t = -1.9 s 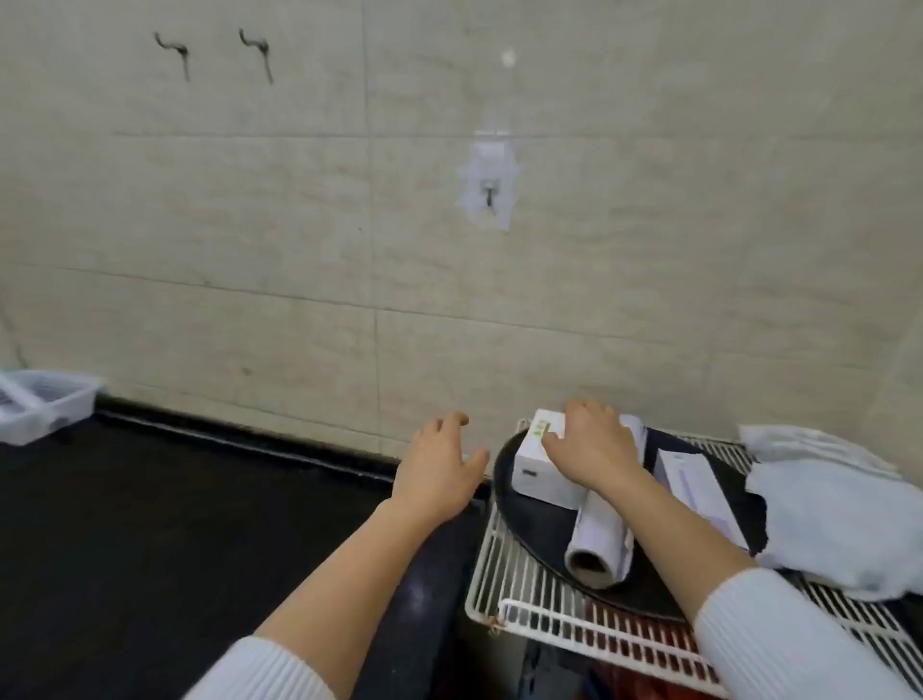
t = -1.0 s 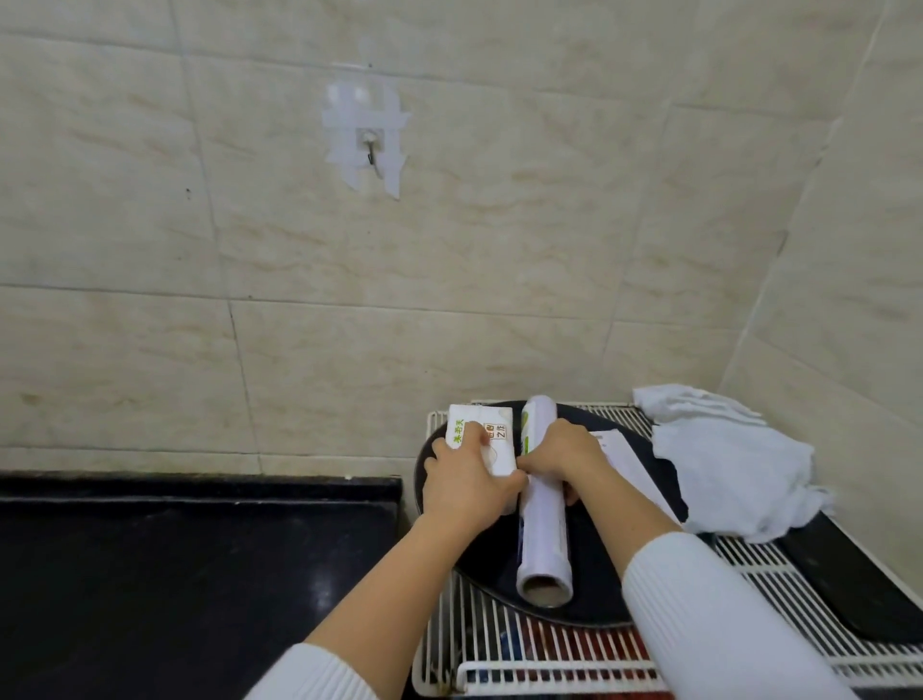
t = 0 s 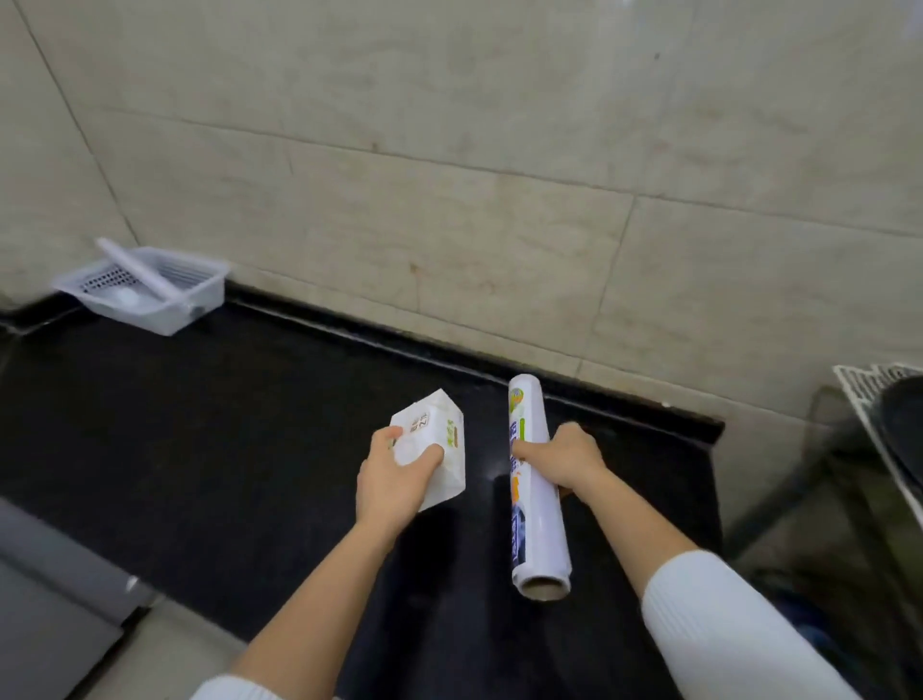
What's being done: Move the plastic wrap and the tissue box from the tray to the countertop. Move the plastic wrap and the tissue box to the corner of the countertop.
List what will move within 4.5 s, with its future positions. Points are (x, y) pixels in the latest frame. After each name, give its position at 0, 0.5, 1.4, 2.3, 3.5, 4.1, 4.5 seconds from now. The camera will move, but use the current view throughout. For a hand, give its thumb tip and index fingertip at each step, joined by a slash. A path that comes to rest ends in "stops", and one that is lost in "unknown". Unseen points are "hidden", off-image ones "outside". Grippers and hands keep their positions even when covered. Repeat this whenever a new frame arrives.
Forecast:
full white tissue pack: (433, 445) (396, 490) (394, 503) (394, 503) (394, 503) (394, 503) (401, 490)
thick roll of plastic wrap: (535, 488) (460, 537) (468, 510) (468, 510) (468, 510) (468, 510) (460, 534)
paper sleeve of the plastic wrap: (532, 488) (457, 537) (467, 509) (467, 509) (467, 509) (467, 509) (457, 535)
purple and white cardboard box: outside outside outside outside (556, 544) (564, 555) (564, 555)
left hand: (435, 447)/(401, 424) (419, 531)/(388, 486) (675, 424)/(656, 397) outside (384, 595)/(359, 560) (361, 579)/(326, 539) (431, 523)/(408, 474)
right hand: (509, 448)/(542, 447) (443, 514)/(481, 509) (739, 438)/(756, 425) outside (541, 559)/(571, 523) (455, 529)/(479, 496) (436, 540)/(487, 516)

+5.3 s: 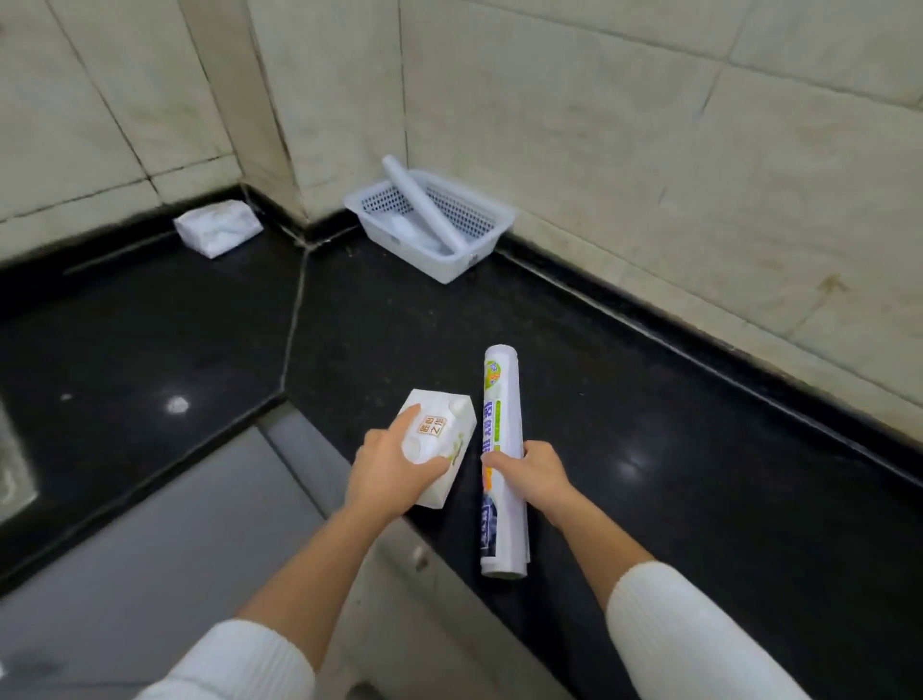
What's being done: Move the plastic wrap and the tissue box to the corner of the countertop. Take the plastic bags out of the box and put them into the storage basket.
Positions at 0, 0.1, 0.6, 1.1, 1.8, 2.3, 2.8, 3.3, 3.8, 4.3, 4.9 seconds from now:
full white tissue pack: (436, 440) (370, 411) (285, 317) (275, 269) (249, 235) (250, 243) stops
thick roll of plastic wrap: (503, 460) (450, 436) (357, 334) (348, 312) (345, 311) (344, 303) stops
paper sleeve of the plastic wrap: (500, 460) (447, 435) (353, 332) (346, 309) (341, 307) (347, 301) stops
purple and white cardboard box: outside outside outside outside outside outside outside outside outside (611, 502) (354, 357)
left hand: (443, 456)/(416, 400) (375, 427)/(353, 378) (287, 322)/(265, 291) (273, 279)/(254, 247) (258, 252)/(253, 227) (405, 306)/(415, 290) (669, 521)/(677, 491) (825, 667)/(824, 612) (823, 676)/(821, 611) (553, 512)/(559, 433) (317, 366)/(337, 309)
right hand: (483, 457)/(498, 459) (430, 432)/(448, 436) (341, 324)/(371, 330) (330, 305)/(364, 299) (328, 291)/(367, 292) (430, 317)/(462, 320) (720, 575)/(764, 583) outside outside (611, 535)/(643, 515) (337, 378)/(376, 357)

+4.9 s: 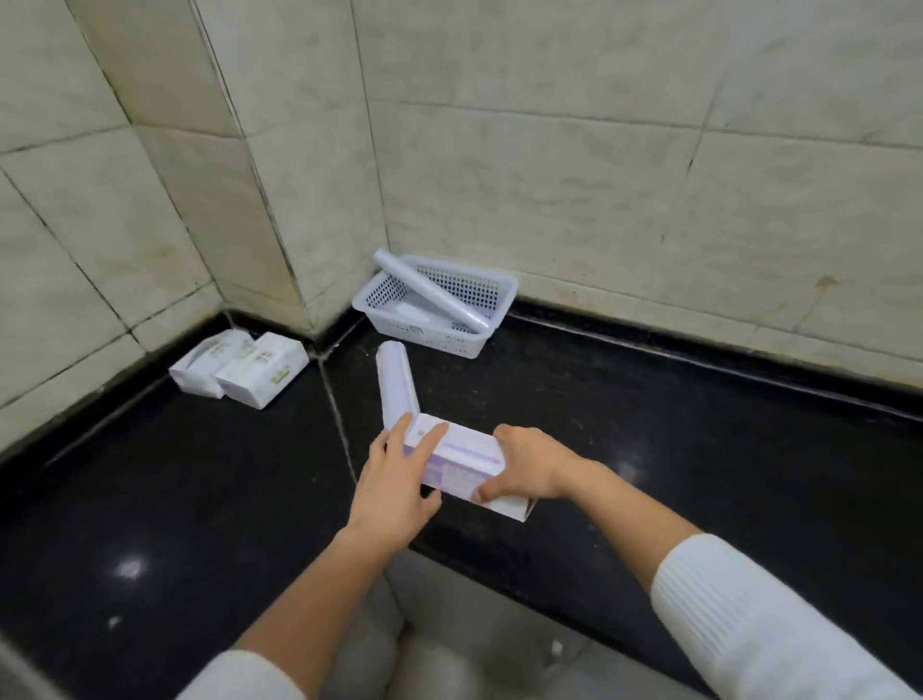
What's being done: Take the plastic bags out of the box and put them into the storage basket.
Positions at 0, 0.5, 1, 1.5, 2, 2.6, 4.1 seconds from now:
purple and white cardboard box: (466, 463) (418, 335) (375, 274) (373, 282) (378, 280) (379, 278) (390, 317)
left hand: (435, 486)/(440, 421) (415, 369)/(401, 321) (379, 314)/(354, 287) (373, 314)/(360, 287) (381, 308)/(364, 271) (364, 301)/(351, 260) (372, 335)/(380, 294)
right hand: (476, 495)/(495, 458) (445, 356)/(437, 324) (391, 249)/(406, 242) (392, 256)/(396, 252) (424, 262)/(407, 262) (403, 261)/(396, 267) (412, 306)/(407, 294)

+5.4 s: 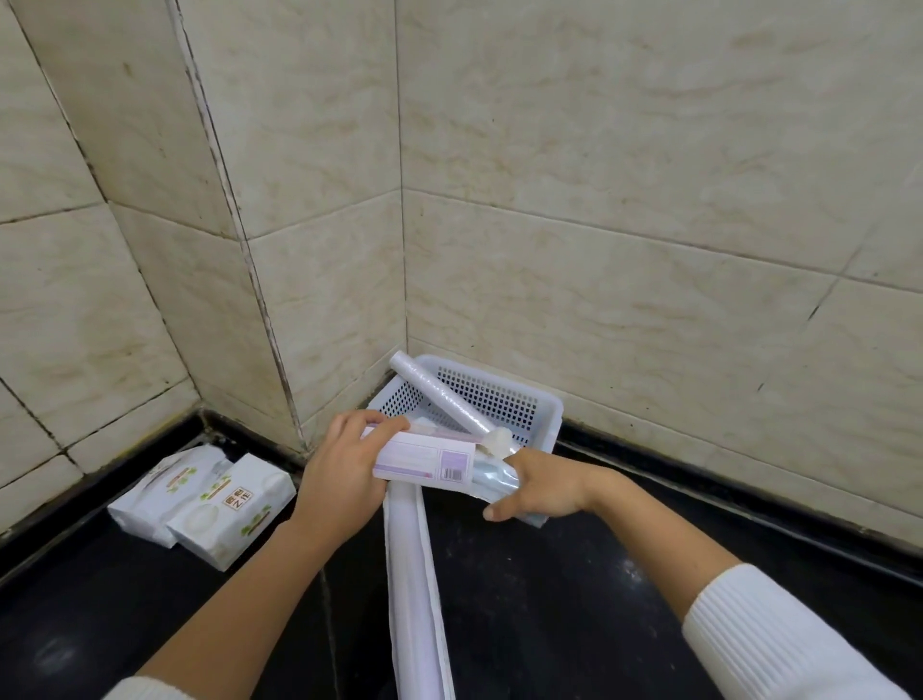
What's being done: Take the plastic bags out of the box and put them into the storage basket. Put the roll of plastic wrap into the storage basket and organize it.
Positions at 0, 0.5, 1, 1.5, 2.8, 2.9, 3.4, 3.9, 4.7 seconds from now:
thick roll of plastic wrap: (412, 592) (412, 592) (412, 592) (412, 592) (421, 602) (418, 601) (440, 447) (436, 396) (453, 410)
paper sleeve of the plastic wrap: (428, 592) (428, 592) (428, 592) (428, 592) (472, 644) (470, 644) (406, 597) stops
purple and white cardboard box: (427, 459) (556, 573) (559, 630) (559, 630) (559, 630) (559, 630) (559, 630) hidden hidden
bundle of clear bags with blue strips: (493, 478) (610, 433) (528, 424) (468, 463) stops
left hand: (387, 470)/(401, 426) (505, 576)/(529, 523) (536, 592)/(555, 522) (438, 466)/(427, 436) (390, 640)/(398, 655) (377, 645)/(389, 651) (364, 537)/(354, 517) (393, 426)/(379, 400) (395, 428)/(382, 402)
right hand: (486, 513)/(489, 493) (592, 459)/(598, 454) (540, 457)/(539, 451) (478, 473)/(484, 448) (396, 581)/(432, 569) (395, 579)/(424, 577) (423, 442)/(438, 435) (427, 404)/(440, 390) (435, 404)/(451, 383)

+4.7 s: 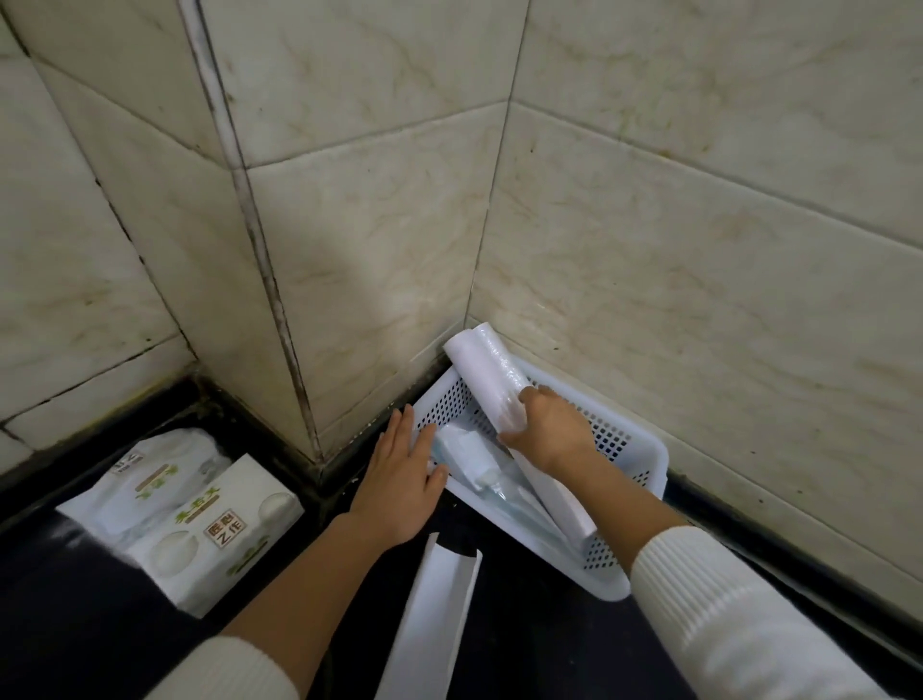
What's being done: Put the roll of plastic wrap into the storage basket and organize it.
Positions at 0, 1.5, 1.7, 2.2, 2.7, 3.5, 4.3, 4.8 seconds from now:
full white tissue pack: (216, 534) (207, 523) (185, 498) (180, 453) stops
thick roll of plastic wrap: (519, 436) (520, 434) (520, 434) (520, 434) (520, 434) (517, 429) (565, 392) (548, 390)
thin roll of plastic wrap: (508, 372) (508, 372) (508, 372) (508, 372) (508, 372) (508, 372) (554, 415) (533, 428)
crumpled opened tissue pack: (141, 489) (146, 458) (105, 415) (150, 403) (122, 405) (175, 402) stops
left hand: (442, 456)/(426, 412) (102, 488)/(92, 482) (54, 446)/(47, 441) (114, 440)/(117, 432) (156, 466)/(119, 422) (473, 487)/(455, 453) (510, 419)/(522, 369) (471, 422)/(501, 391)
right hand: (499, 430)/(522, 398) (232, 556)/(223, 502) (211, 516)/(197, 473) (181, 453)/(198, 444) (220, 463)/(227, 458) (512, 448)/(535, 422) (563, 416)/(577, 387) (547, 414)/(559, 386)

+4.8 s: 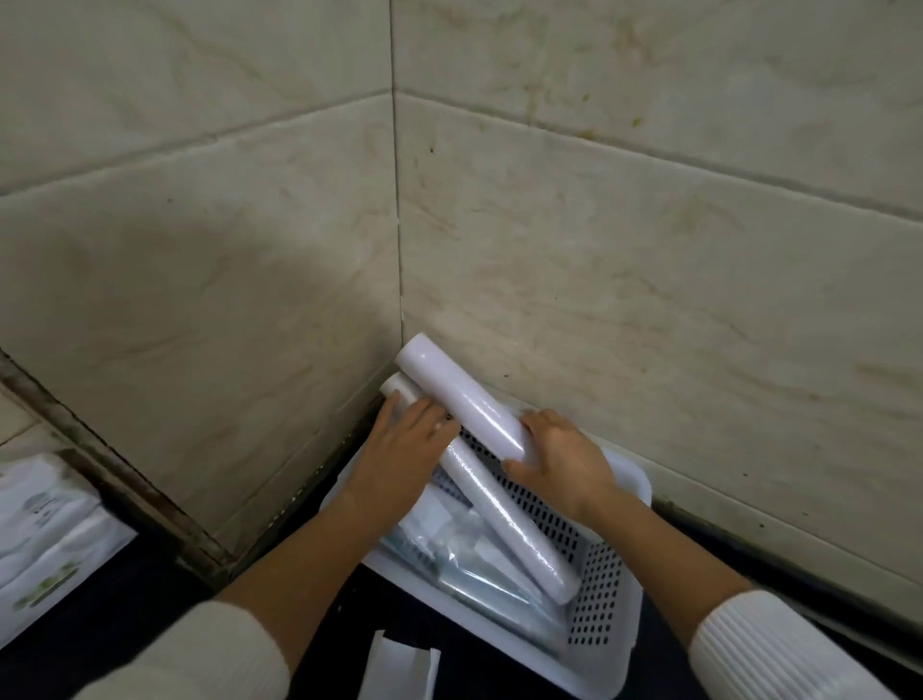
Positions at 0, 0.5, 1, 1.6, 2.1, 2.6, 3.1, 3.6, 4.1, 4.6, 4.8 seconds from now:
bundle of clear bags with blue strips: (493, 577) (493, 577) (477, 567) (484, 566) (487, 561) (551, 449) (407, 489) (415, 531) (442, 528) (464, 522) (468, 522)
bundle of whitish plastic bags: (427, 520) (427, 520) (431, 524) (440, 529) (431, 543) (535, 615) (440, 656) (440, 656) (440, 656) (465, 610) (466, 604)
thin roll of plastic wrap: (482, 488) (484, 475) (475, 470) stops
left hand: (419, 476)/(450, 434) (425, 475)/(443, 444) (424, 540)/(453, 482) (426, 526)/(439, 519) (413, 535)/(415, 544) (520, 603)/(516, 588) (359, 512)/(346, 460) (358, 508)/(341, 456) (394, 528)/(413, 488) (435, 555)/(444, 526) (424, 535)/(443, 519)
right hand: (504, 457)/(516, 420) (508, 452)/(512, 443) (494, 604)/(509, 570) (505, 597)/(517, 569) (532, 575)/(525, 571) (568, 488)/(574, 496) (448, 514)/(447, 503) (416, 523)/(432, 551) (475, 576)/(473, 575) (516, 604)/(519, 539) (494, 604)/(520, 571)

